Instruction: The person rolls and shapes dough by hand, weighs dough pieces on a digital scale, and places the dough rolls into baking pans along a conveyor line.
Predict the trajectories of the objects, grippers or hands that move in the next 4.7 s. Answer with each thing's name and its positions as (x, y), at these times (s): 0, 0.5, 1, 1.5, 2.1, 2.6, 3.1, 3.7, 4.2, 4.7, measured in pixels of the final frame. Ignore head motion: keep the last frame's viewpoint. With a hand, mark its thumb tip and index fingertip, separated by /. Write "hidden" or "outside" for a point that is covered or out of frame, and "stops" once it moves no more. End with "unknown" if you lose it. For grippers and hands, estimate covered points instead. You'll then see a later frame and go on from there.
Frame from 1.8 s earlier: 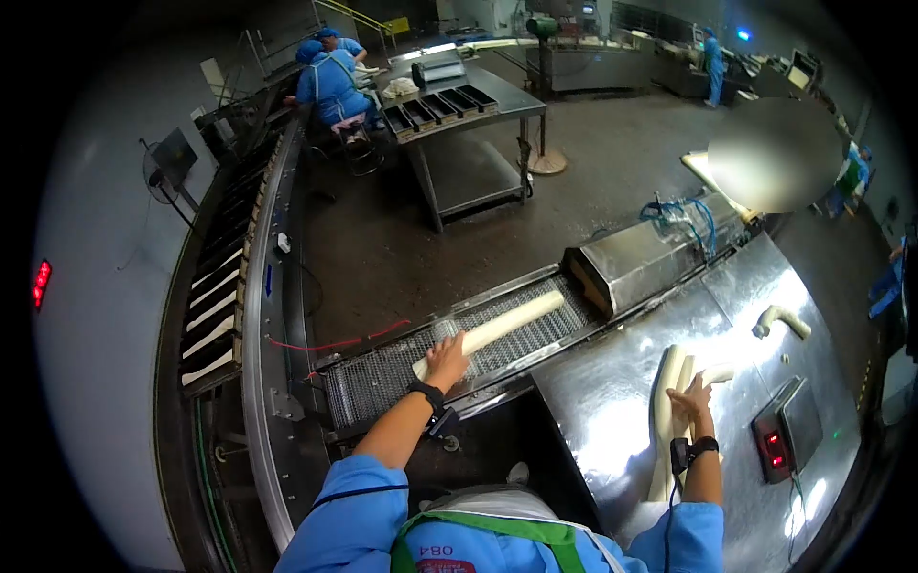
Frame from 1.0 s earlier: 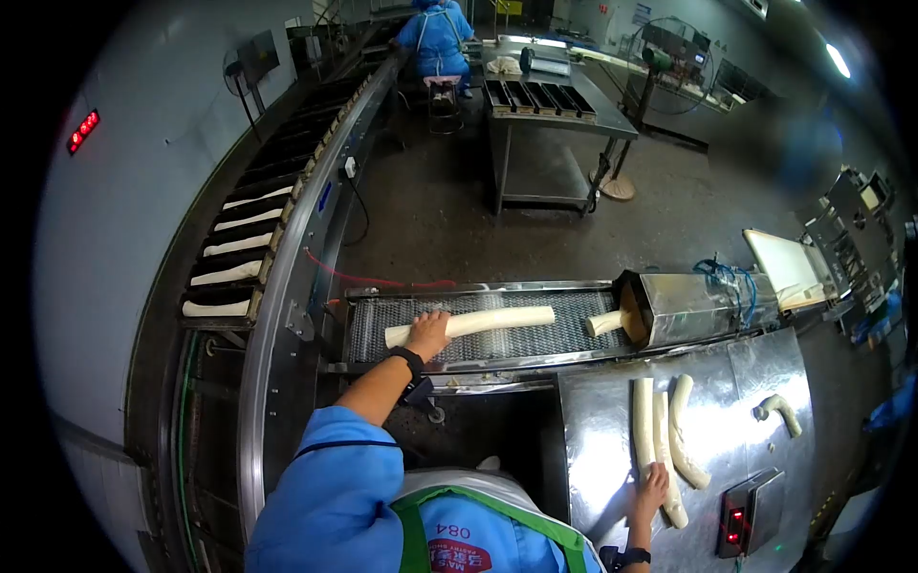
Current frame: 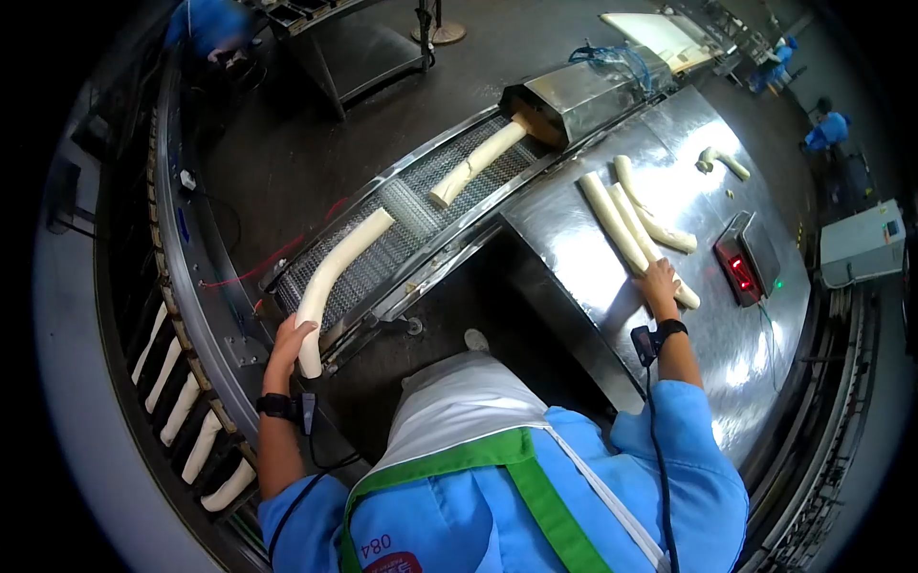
long dough roll: (330, 272) (288, 292) (133, 298) (148, 343) (163, 350) (187, 440) stops
long dough roll: (478, 162) (478, 162) (419, 185) (224, 173) (173, 404) stops
long dough roll: hidden hidden hidden hidden hidden (390, 140) (401, 135) (258, 184) (80, 327) (150, 370)
pair of dough rolls: (625, 232) (625, 232) (625, 232) (625, 232) (625, 232) (625, 232) (585, 249) (585, 199) (390, 106) (133, 294)
left hand: (313, 324)/(311, 317) (265, 309)/(274, 302) (94, 306)/(99, 289) (146, 324)/(154, 318) (173, 335)/(161, 333) (189, 256)/(185, 249) (370, 172)/(366, 152) (263, 167)/(280, 157) (92, 321)/(92, 314) (165, 356)/(168, 359)
right hand: (637, 279)/(651, 268) (509, 174)/(498, 148) (455, 160)/(443, 144) (204, 174)/(216, 171) (123, 275)/(131, 264) (418, 189)/(422, 166) (596, 300)/(610, 277) (552, 255)/(566, 249) (288, 83)/(315, 78) (133, 298)/(138, 289)

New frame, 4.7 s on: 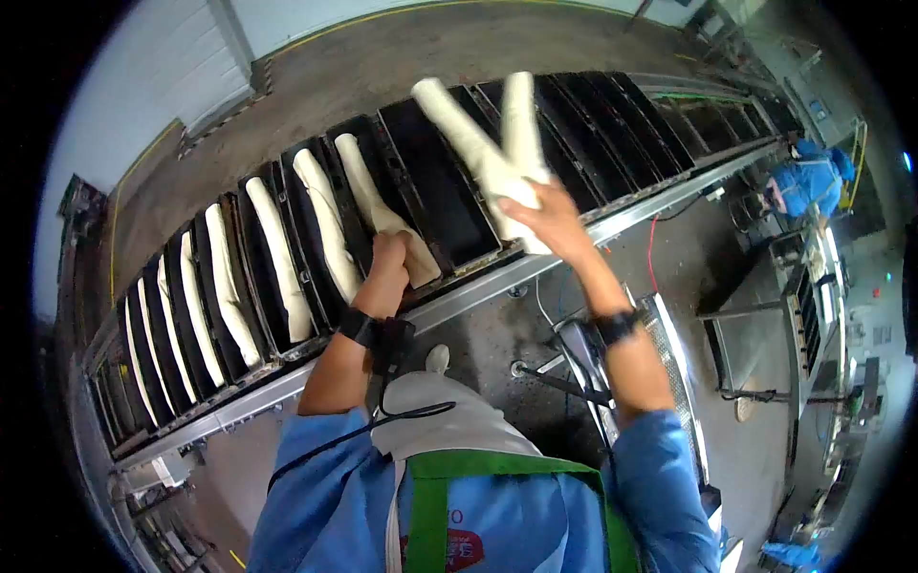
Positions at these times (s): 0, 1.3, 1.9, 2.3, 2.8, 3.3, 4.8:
long dough roll: (379, 209) hidden hidden (273, 289) (273, 289) (273, 289) hidden
pair of dough rolls: (502, 160) hidden (403, 263) stops
long dough roll: outside outside (648, 549) (702, 509) (733, 241) (561, 178) (561, 178)
long dough roll: (682, 568) (682, 568) (741, 412) (791, 382) (664, 199) (539, 180) (486, 208)
black five-slot baking pan: hidden (626, 159) (626, 159) (626, 159) (626, 159) (626, 159) (600, 177)
left hand: (405, 231)/(400, 229) (613, 185)/(601, 181) (688, 380)/(692, 369) (754, 353)/(747, 355) (630, 201)/(623, 196) (552, 208)/(534, 191) (583, 243)/(574, 221)
right hand: (511, 205)/(519, 195) (678, 443)/(684, 440) (621, 570)/(622, 572) (703, 507)/(700, 503) (737, 261)/(732, 241) (681, 293)/(683, 279) (637, 229)/(641, 219)

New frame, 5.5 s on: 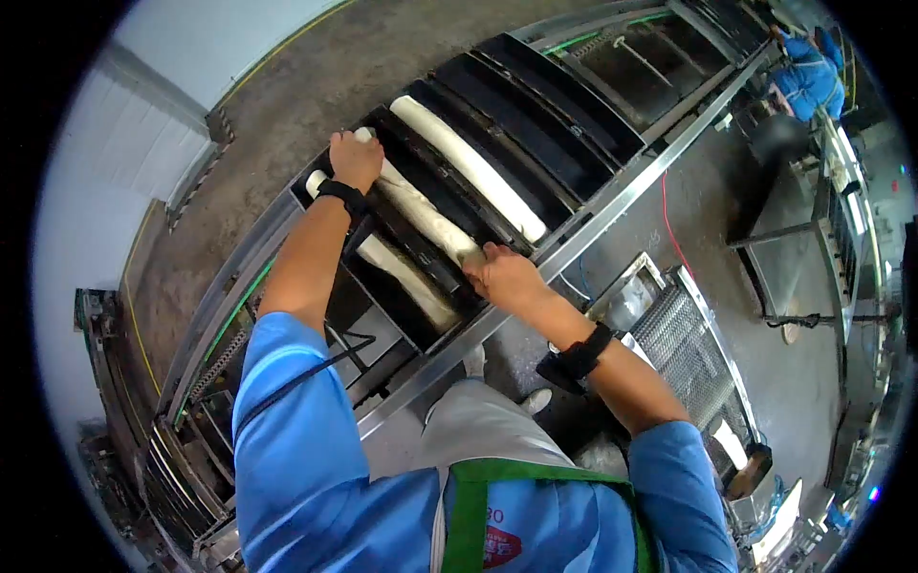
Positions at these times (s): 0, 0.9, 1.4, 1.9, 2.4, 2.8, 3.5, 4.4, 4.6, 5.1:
long dough roll: (419, 209) (339, 280) (339, 280) (339, 280) (339, 280) (339, 280) (339, 280) (339, 280) hidden hidden
long dough roll: (732, 444) (732, 444) (767, 286) (449, 201) (449, 201) (449, 201) (449, 201) (449, 201) (449, 201) hidden
long dough roll: hidden hidden hidden hidden (737, 462) (794, 361) (502, 143) (507, 164) (506, 182) hidden
black five-slot baking pan: (466, 179) (439, 218) (400, 243) (397, 237) (395, 230) (392, 230) (384, 237) (374, 229) (374, 229) hidden
left hand: (375, 150)/(372, 150) (337, 288)/(304, 274) (311, 310)/(291, 301) (311, 309)/(297, 297) (316, 308)/(304, 295) (313, 311)/(305, 300) (301, 301)/(288, 293) (444, 108)/(436, 99) (406, 123)/(408, 111) (609, 102)/(597, 91)
right hand: (481, 282)/(468, 266) (705, 387)/(712, 368) (826, 315)/(849, 280) (680, 338)/(685, 312) (722, 426)/(731, 418) (842, 380)/(853, 356) (579, 215)/(569, 204) (542, 259)/(545, 251) (599, 257)/(592, 242) (772, 374)/(780, 363)

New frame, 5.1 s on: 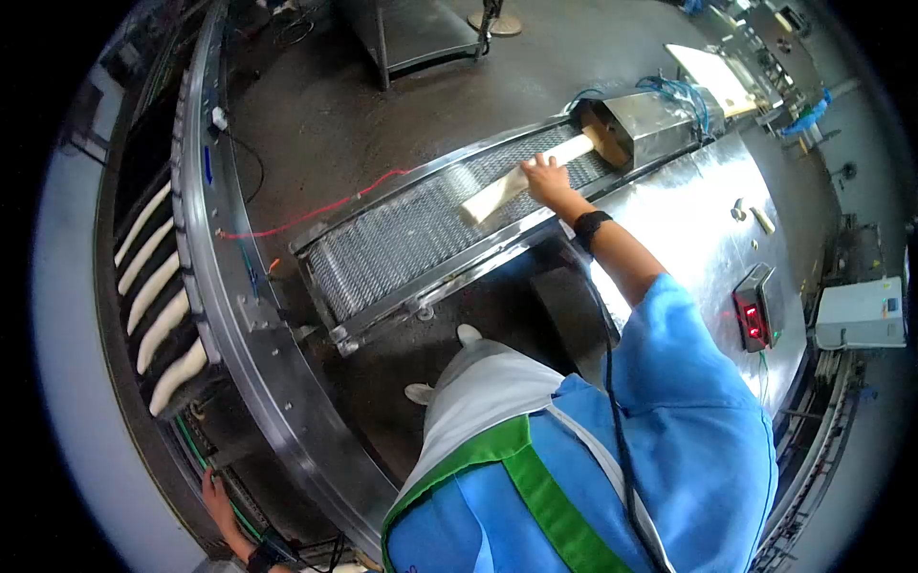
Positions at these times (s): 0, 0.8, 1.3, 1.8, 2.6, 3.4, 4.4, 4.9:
long dough roll: (525, 176) (694, 168) (831, 299) (791, 293) (792, 282) (708, 267) (173, 310) (170, 262)
long dough roll: hidden (629, 136) (629, 136) (629, 136) (551, 138) (475, 134) (171, 363) (174, 307)
left hand: (215, 478)/(208, 470) (364, 207)/(365, 198) (553, 167)/(551, 160) (586, 178)/(581, 174) (532, 158)/(523, 130) (471, 125)/(476, 128) (198, 337)/(195, 340) (214, 283)/(201, 288)
right hand: (525, 188)/(514, 166) (704, 198)/(695, 180) (825, 307)/(832, 309) (772, 298)/(786, 294) (781, 306)/(793, 302) (700, 255)/(700, 248) (196, 306)/(182, 299) (214, 230)/(204, 231)

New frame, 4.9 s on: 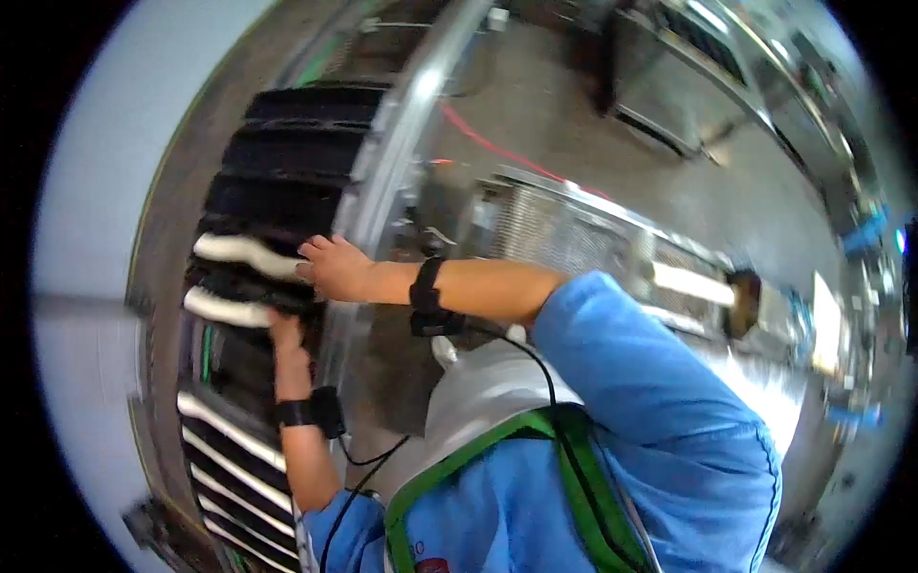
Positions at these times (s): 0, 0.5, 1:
long dough roll: (691, 284) (671, 292) (427, 116)
left hand: (297, 311)/(277, 296) (312, 293)/(297, 290) (312, 295)/(303, 304)
right hand: (329, 282)/(315, 271) (624, 290)/(625, 263) (517, 68)/(511, 62)

